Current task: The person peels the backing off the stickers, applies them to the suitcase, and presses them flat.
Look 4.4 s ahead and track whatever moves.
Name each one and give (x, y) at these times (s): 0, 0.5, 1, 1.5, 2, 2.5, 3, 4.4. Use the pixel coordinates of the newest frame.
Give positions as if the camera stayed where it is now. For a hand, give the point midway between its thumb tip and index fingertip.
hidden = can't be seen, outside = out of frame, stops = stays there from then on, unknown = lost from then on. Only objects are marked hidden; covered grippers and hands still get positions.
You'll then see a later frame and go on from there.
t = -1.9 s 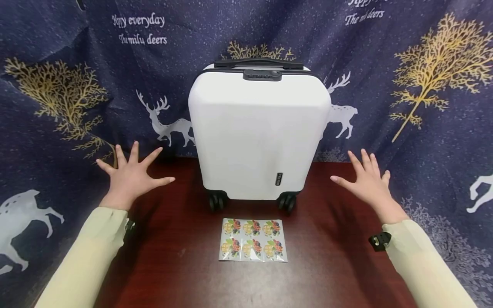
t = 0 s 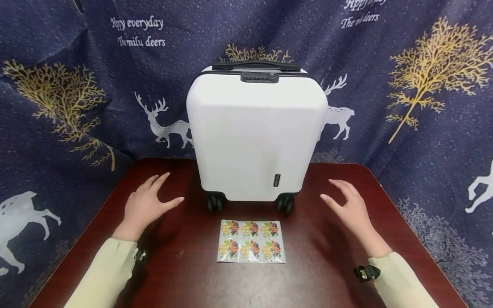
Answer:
left hand: (172, 186) (180, 195) (191, 206) (200, 213) (209, 216) (212, 217) (213, 217) (223, 221)
right hand: (326, 189) (308, 201) (288, 211) (269, 219) (254, 223) (247, 224) (241, 224) (237, 229)

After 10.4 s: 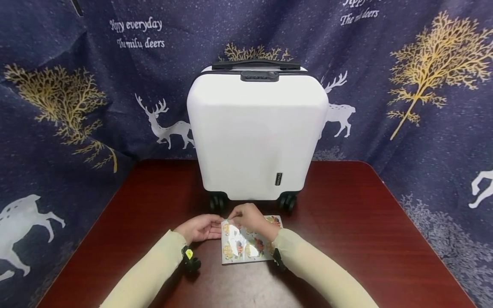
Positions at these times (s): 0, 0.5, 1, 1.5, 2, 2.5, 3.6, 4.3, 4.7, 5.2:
gold and red floral sticker: (232, 228) (234, 227) (235, 228) (233, 228) (233, 229) (235, 229) (241, 231) stops
right hand: (229, 221) (232, 221) (234, 221) (233, 222) (235, 223) (237, 224) (242, 227) (243, 228) (245, 227) (247, 225)

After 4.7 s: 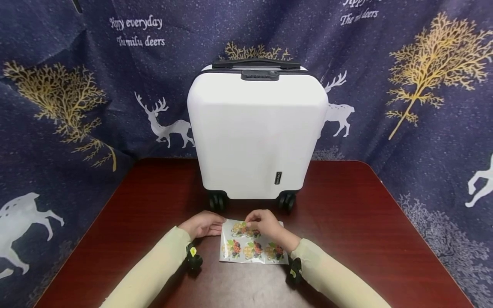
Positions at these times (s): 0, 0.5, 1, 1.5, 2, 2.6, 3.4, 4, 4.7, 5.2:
gold and red floral sticker: (240, 228) (242, 227) (240, 217) (236, 202) (232, 182) (228, 165) (227, 143) (224, 132) (219, 129) (219, 126)
right hand: (244, 226) (247, 224) (246, 215) (245, 201) (240, 182) (238, 166) (236, 146) (233, 134) (227, 131) (226, 129)

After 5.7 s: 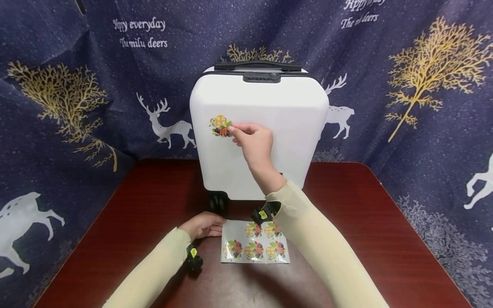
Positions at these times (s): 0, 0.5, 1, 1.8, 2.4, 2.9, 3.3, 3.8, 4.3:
right hand: (228, 127) (229, 125) (230, 126) (232, 126) (236, 131) (240, 149) (244, 167) (244, 190) (248, 206)

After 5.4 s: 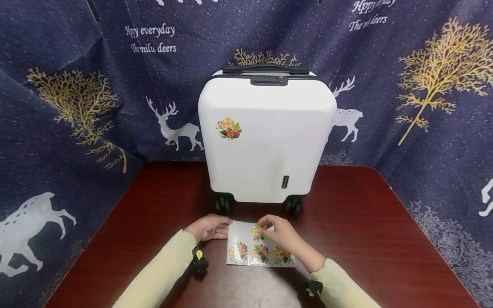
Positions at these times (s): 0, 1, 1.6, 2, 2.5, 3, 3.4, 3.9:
left hand: (232, 225) (233, 224) (233, 225) (236, 223) (247, 230) stops

